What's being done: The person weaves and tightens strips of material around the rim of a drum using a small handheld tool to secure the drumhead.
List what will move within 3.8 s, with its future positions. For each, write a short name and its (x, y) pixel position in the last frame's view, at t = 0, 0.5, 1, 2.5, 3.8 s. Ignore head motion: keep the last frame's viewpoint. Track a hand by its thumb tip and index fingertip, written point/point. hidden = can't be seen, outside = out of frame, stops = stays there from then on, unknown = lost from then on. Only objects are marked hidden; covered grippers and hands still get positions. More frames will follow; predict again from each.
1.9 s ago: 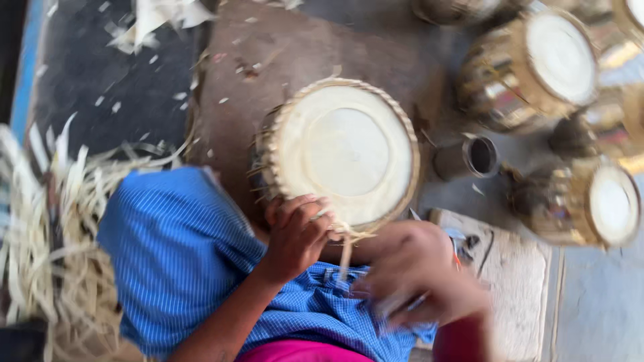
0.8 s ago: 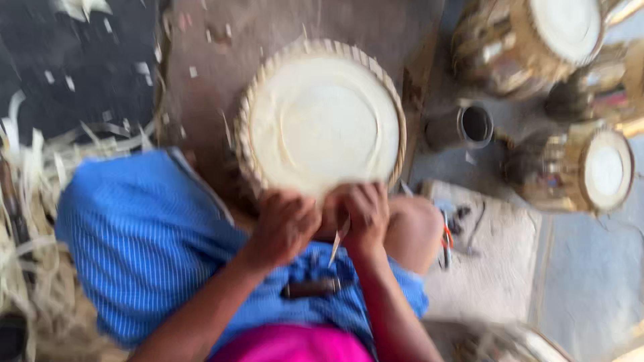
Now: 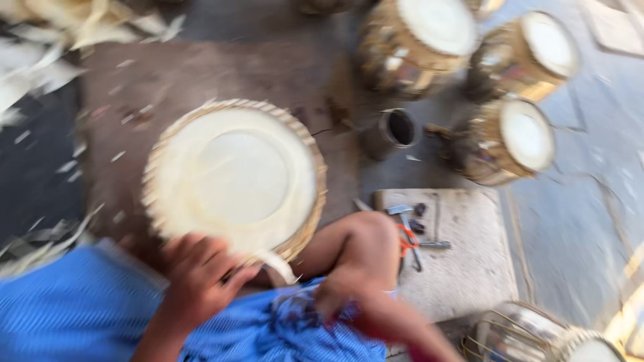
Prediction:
metal drum with cream head and braided rim: (235, 186) (218, 195) (250, 185) (250, 186) (244, 176)
wooden-handled awl: (322, 305) (402, 129) (449, 158) (235, 198) (245, 210)
left hand: (255, 270)/(238, 265) (234, 249)/(229, 243) (258, 244)/(252, 243) (246, 232)/(241, 227) (262, 281)/(269, 267)
right hand: (338, 317)/(328, 296) (401, 117)/(409, 109) (506, 122)/(503, 119) (232, 183)/(222, 174) (281, 299)/(283, 291)

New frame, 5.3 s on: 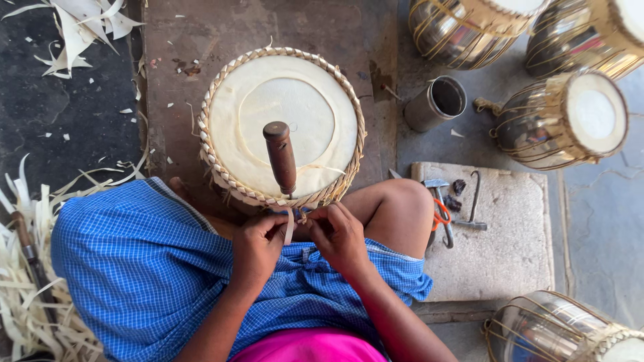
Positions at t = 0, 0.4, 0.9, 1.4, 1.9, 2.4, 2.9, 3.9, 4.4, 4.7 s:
metal drum with cream head and braided rim: (283, 131) (282, 129) (284, 133) (284, 131) (282, 131) (282, 130) (282, 133) (276, 128) (273, 127) (271, 125)
wooden-handled awl: (281, 161) (281, 160) (490, 68) (305, 283) (305, 283) (305, 283) (301, 286) (342, 132) (277, 100) (290, 96)
thin pale hide strip: (289, 225) (290, 208) (291, 183) (291, 183) (317, 183) (321, 164) (308, 143) stops
left hand: (291, 225)/(289, 219) (289, 215)/(271, 184) (301, 207)/(289, 188) (300, 206)/(288, 186) (298, 214)/(285, 198) (304, 213)/(297, 205) (308, 213)/(296, 203) (302, 218)/(297, 215) stops
right hand: (313, 224)/(315, 217) (272, 176)/(297, 139) (458, 98)/(421, 110) (328, 210)/(328, 196) (317, 209)/(312, 193) (361, 156)/(359, 158) (312, 302)/(304, 284) (437, 149)/(432, 129) (338, 119)/(360, 106) (354, 106)/(382, 90)

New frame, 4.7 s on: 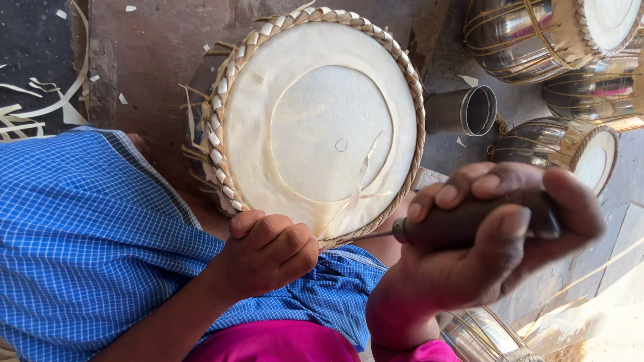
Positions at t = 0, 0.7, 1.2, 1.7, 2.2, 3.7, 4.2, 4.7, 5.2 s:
wooden-handled awl: (458, 225) (441, 303) (444, 279) (412, 299) (366, 294) (339, 285) (339, 285) (320, 260) (323, 264)
thin pale hide strip: (364, 197) (364, 197) (364, 197) (364, 197) hidden (355, 258) (359, 263) (337, 234) (333, 223)
left hand: (309, 244)/(310, 248) (311, 244)/(312, 247) (315, 240)/(316, 237) (312, 249)/(315, 246) (329, 234)/(323, 231) (333, 252)/(330, 246) (351, 247)/(340, 246) (322, 211)/(313, 209) (318, 204)/(307, 205)
right hand: (504, 221)/(532, 193) (449, 292)/(516, 330) (448, 288)/(441, 249) (402, 319)/(390, 282) (350, 310)/(361, 270) (350, 245)/(338, 243) (356, 253)/(355, 247) (303, 268)/(309, 231) (311, 273)/(307, 237)

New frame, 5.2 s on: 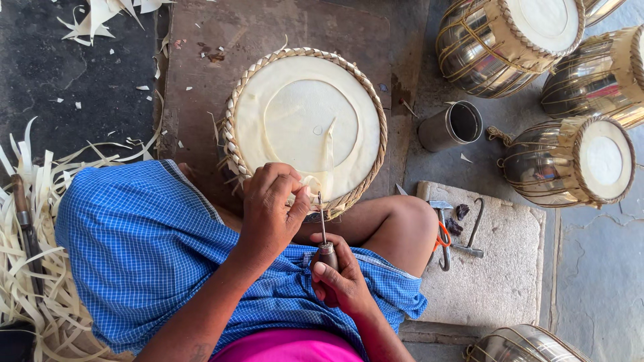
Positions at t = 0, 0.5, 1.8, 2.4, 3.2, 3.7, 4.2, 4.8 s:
wooden-handled awl: (328, 259) (327, 261) (333, 279) (383, 275) (378, 143) (371, 181) (392, 212) (363, 279)
thin pale hide strip: (305, 184) (318, 188) (322, 222) (327, 221) stops
left hand: (308, 192)/(298, 192) (321, 198)/(312, 197) (309, 215)/(303, 202) (311, 218)/(312, 206) (315, 229)/(317, 222) (314, 226)/(318, 217) (313, 223)/(317, 217) (323, 221)/(319, 209)
right hand: (316, 265)/(314, 239) (323, 268)/(319, 243) (344, 251)/(340, 255) (389, 289)/(394, 258) (454, 137)/(427, 121) (415, 200)/(437, 188) (413, 243)/(384, 217) (366, 301)/(369, 270)

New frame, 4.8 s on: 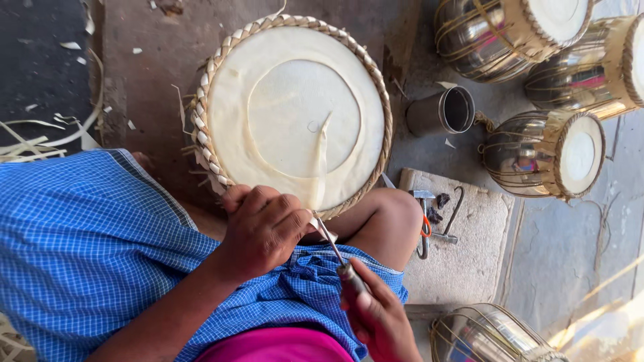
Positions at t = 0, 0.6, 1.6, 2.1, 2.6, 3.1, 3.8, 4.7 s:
metal drum with cream head and braided rim: (292, 121) (301, 127) (296, 127) (299, 128) (299, 128) (297, 127) (297, 126) (303, 129)
wooden-handled awl: (350, 282) (328, 272) (326, 284) (326, 284) (323, 276) (333, 282) (343, 321) (343, 321)
thin pale hide strip: (320, 161) (320, 161) (346, 226) (350, 224) (338, 221) (347, 211) (314, 237) outside
left hand: (312, 229)/(310, 217) (313, 214)/(314, 206) (334, 211)/(338, 204) (350, 233)/(338, 232) (325, 194)/(311, 194) (334, 203)/(323, 201) (314, 210)/(307, 206) (290, 212)/(300, 203)
right hand: (349, 298)/(352, 263) (337, 276)/(324, 239) (352, 217)/(337, 212) (349, 231)/(345, 201) (310, 271)/(304, 239) (341, 273)/(328, 260) (313, 222)/(311, 231) (402, 258)/(385, 246)

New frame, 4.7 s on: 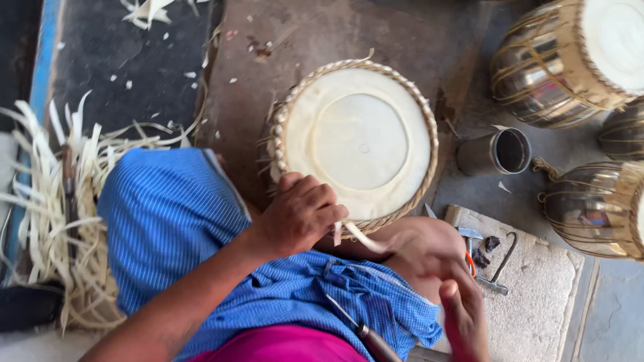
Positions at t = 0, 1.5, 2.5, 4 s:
metal drum with cream head and braided rim: (353, 149) (329, 136) (328, 134) (320, 139)
wooden-handled awl: (372, 340) (387, 208) (371, 216) (357, 207)
thin pale hide strip: (364, 239) (364, 239) (364, 239) (364, 155)
left hand: (333, 222)/(343, 214) (362, 131)/(346, 131) (364, 146)/(346, 125) (358, 152)/(337, 130)
right hand: (438, 289)/(422, 276) (393, 234)/(399, 202) (389, 223)/(376, 203) (376, 212)/(364, 193)

